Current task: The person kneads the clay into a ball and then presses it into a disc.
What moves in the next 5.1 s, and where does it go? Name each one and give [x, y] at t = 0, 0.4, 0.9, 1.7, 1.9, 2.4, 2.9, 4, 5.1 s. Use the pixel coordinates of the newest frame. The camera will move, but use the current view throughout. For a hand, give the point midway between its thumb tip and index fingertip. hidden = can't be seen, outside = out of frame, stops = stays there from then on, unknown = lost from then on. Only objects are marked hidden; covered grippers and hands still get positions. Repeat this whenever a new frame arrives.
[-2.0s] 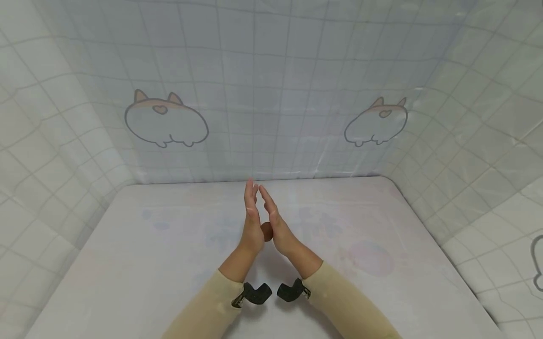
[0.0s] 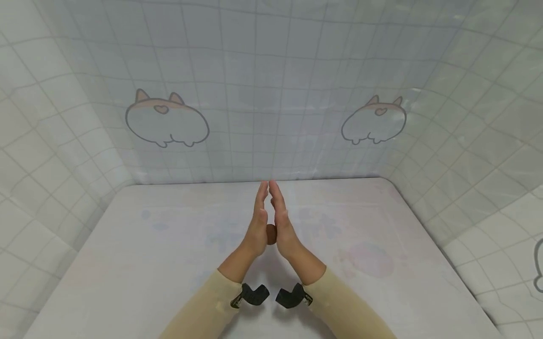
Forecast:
left hand: [256, 196] [264, 207] [255, 200] [239, 189] [251, 195] [251, 201] [244, 193] [253, 202] [256, 201]
right hand: [271, 196] [279, 184] [272, 186] [268, 200] [272, 194] [268, 192] [262, 203] [269, 192] [271, 195]

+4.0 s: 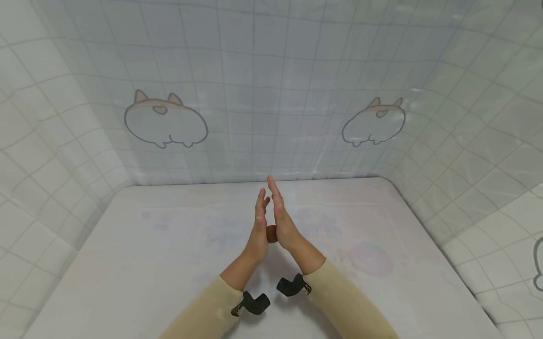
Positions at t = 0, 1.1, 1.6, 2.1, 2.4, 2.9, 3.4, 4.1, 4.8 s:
brown clay ball: [271, 234] [270, 234] [272, 234] [265, 234] [262, 234] [270, 232] [269, 228] [264, 224] [271, 225]
left hand: [251, 201] [254, 200] [255, 205] [244, 198] [238, 191] [253, 199] [252, 201] [245, 187] [257, 194]
right hand: [266, 191] [269, 194] [267, 190] [258, 201] [259, 204] [268, 194] [264, 185] [259, 194] [271, 188]

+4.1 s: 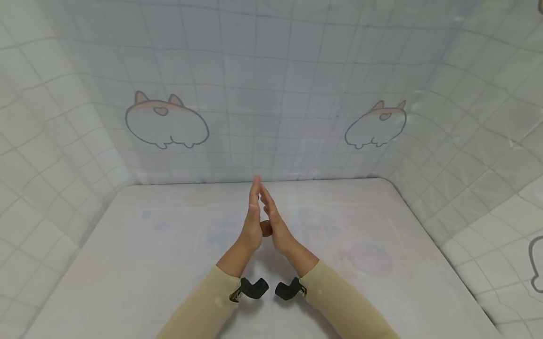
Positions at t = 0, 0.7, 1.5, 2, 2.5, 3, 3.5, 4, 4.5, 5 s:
brown clay ball: [266, 228] [273, 229] [273, 232] [267, 234] [272, 241] [277, 242] [273, 240] [270, 239] [275, 239] [274, 236]
left hand: [247, 191] [258, 198] [252, 205] [244, 193] [256, 204] [262, 213] [256, 206] [254, 198] [262, 208] [255, 208]
right hand: [261, 198] [272, 192] [264, 196] [262, 211] [268, 212] [272, 200] [268, 206] [270, 210] [274, 201] [267, 194]

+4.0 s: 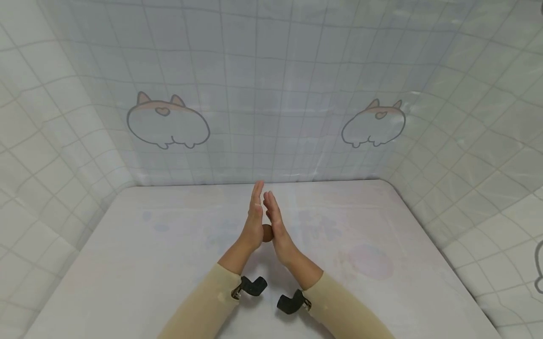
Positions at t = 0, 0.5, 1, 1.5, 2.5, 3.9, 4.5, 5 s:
brown clay ball: [267, 233] [273, 233] [271, 230] [267, 229] [278, 231] [274, 235] [272, 232] [267, 231]
left hand: [252, 193] [260, 203] [253, 202] [247, 193] [265, 210] [259, 201] [254, 200] [247, 192]
right hand: [267, 204] [271, 195] [264, 189] [265, 201] [280, 186] [269, 196] [266, 198] [267, 205]

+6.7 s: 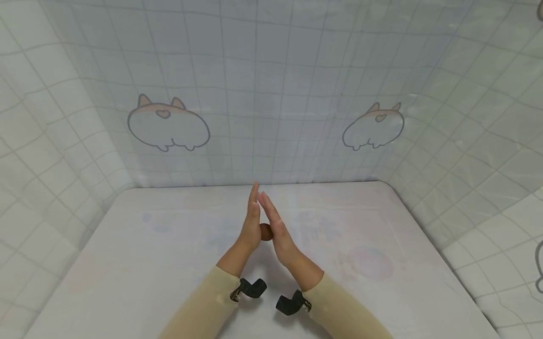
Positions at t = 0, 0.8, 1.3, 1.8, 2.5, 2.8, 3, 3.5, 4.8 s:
left hand: [248, 193] [245, 192] [254, 201] [258, 205] [256, 198] [260, 203] [259, 204] [252, 199] [255, 201]
right hand: [263, 206] [263, 204] [267, 194] [270, 195] [273, 202] [272, 195] [271, 192] [265, 200] [270, 199]

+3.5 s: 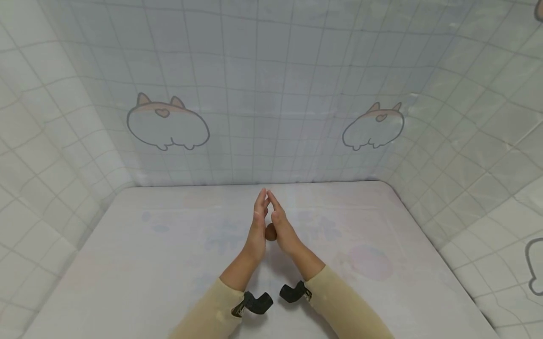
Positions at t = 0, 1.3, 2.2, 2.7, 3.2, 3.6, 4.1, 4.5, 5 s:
brown clay ball: [271, 232] [273, 233] [274, 236] [273, 235] [271, 230] [270, 232] [278, 236] [284, 234] [280, 232]
left hand: [252, 200] [255, 202] [260, 204] [259, 207] [252, 196] [256, 191] [266, 204] [271, 211] [261, 205]
right hand: [265, 201] [270, 200] [272, 204] [268, 198] [267, 204] [267, 214] [277, 210] [280, 196] [276, 198]

